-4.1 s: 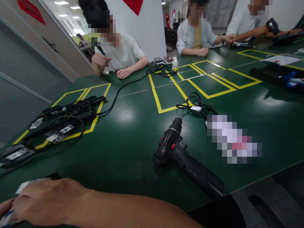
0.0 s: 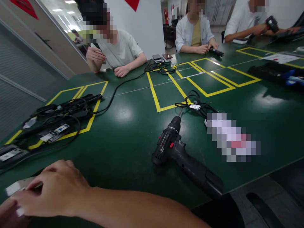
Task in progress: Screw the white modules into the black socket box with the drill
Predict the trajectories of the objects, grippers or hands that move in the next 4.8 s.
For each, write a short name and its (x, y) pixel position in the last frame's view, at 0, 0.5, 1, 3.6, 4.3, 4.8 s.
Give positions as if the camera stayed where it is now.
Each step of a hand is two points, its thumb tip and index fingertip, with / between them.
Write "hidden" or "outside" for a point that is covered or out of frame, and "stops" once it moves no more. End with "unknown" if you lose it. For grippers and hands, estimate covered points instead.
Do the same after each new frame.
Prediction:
black socket box with white modules: hidden (26, 191) (99, 140) (158, 120) stops

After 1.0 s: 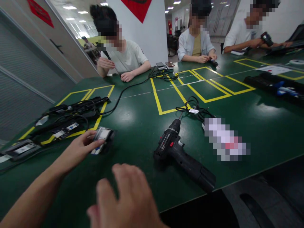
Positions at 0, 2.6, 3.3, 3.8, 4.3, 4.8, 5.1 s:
black socket box with white modules: (103, 140) (158, 123) stops
black cordless drill: (175, 149) hidden hidden hidden (208, 155) stops

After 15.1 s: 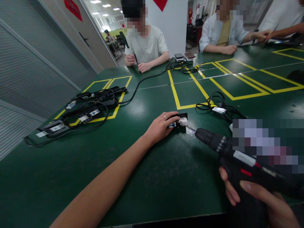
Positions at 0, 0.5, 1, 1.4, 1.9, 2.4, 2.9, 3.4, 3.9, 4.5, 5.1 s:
right hand: (220, 178)/(204, 177) (218, 180)/(204, 175) (217, 180)/(205, 175) (218, 178)/(206, 173) (218, 179)/(206, 175) (220, 180)/(205, 169) (222, 181)/(207, 174) (222, 181)/(205, 178) (221, 182)/(204, 177) (221, 182)/(205, 178) (221, 180)/(207, 175)

